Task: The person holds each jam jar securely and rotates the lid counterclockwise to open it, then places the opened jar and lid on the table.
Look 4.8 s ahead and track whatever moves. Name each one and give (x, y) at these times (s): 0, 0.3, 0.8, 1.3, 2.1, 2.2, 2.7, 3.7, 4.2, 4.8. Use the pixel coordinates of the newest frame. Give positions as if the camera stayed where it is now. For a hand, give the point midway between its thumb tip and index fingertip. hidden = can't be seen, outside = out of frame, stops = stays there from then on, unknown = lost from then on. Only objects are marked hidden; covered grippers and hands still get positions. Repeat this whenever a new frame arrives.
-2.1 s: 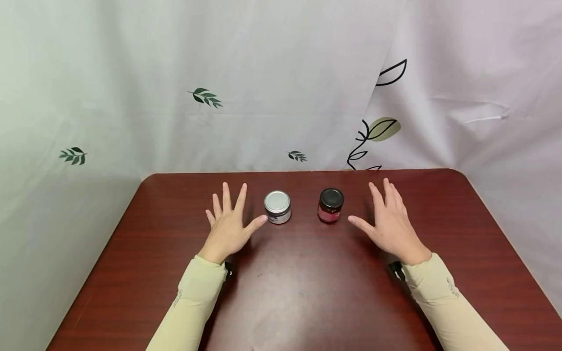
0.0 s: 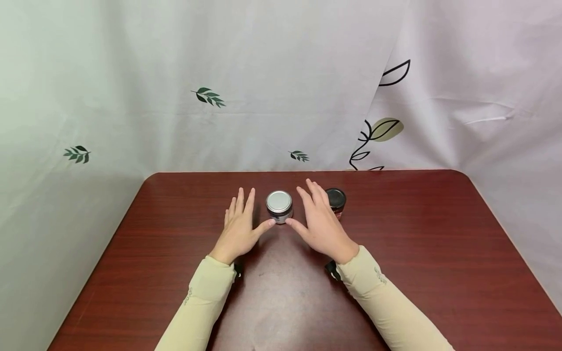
glass jar of dark jam: (280, 212) (280, 212) (280, 212) (280, 212) (279, 211) (278, 211) (278, 211) (277, 206) (276, 205) (272, 203)
left hand: (258, 205) (261, 205) (263, 207) (267, 208) (268, 210) (268, 210) (268, 210) (271, 204) stops
right hand: (290, 204) (283, 205) (277, 200) (276, 200) (277, 203) (276, 203) (276, 203) (276, 198) stops

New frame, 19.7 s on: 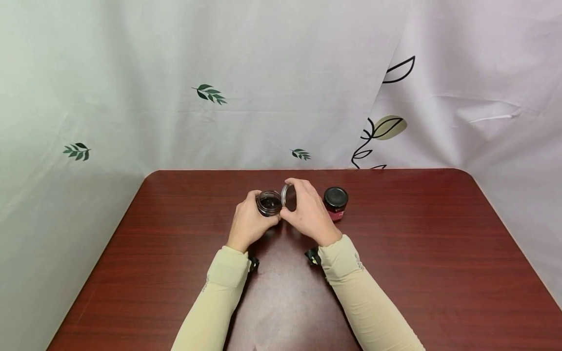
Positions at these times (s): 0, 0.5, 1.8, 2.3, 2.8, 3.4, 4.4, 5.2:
silver jar lid: (289, 197) (290, 197) (291, 199) (291, 201) (290, 203) (288, 206) stops
right hand: (282, 196) (282, 195) (284, 198) (284, 200) (285, 201) (282, 204) (282, 206) (284, 209)

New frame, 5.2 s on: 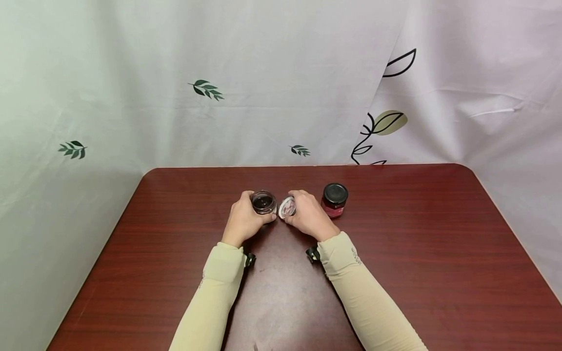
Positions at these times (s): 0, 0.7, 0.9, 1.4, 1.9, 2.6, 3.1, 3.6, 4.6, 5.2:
right hand: (283, 206) (285, 208) (285, 209) (286, 210) (287, 211) (286, 212) (287, 212) (285, 208) (288, 202) (295, 198)

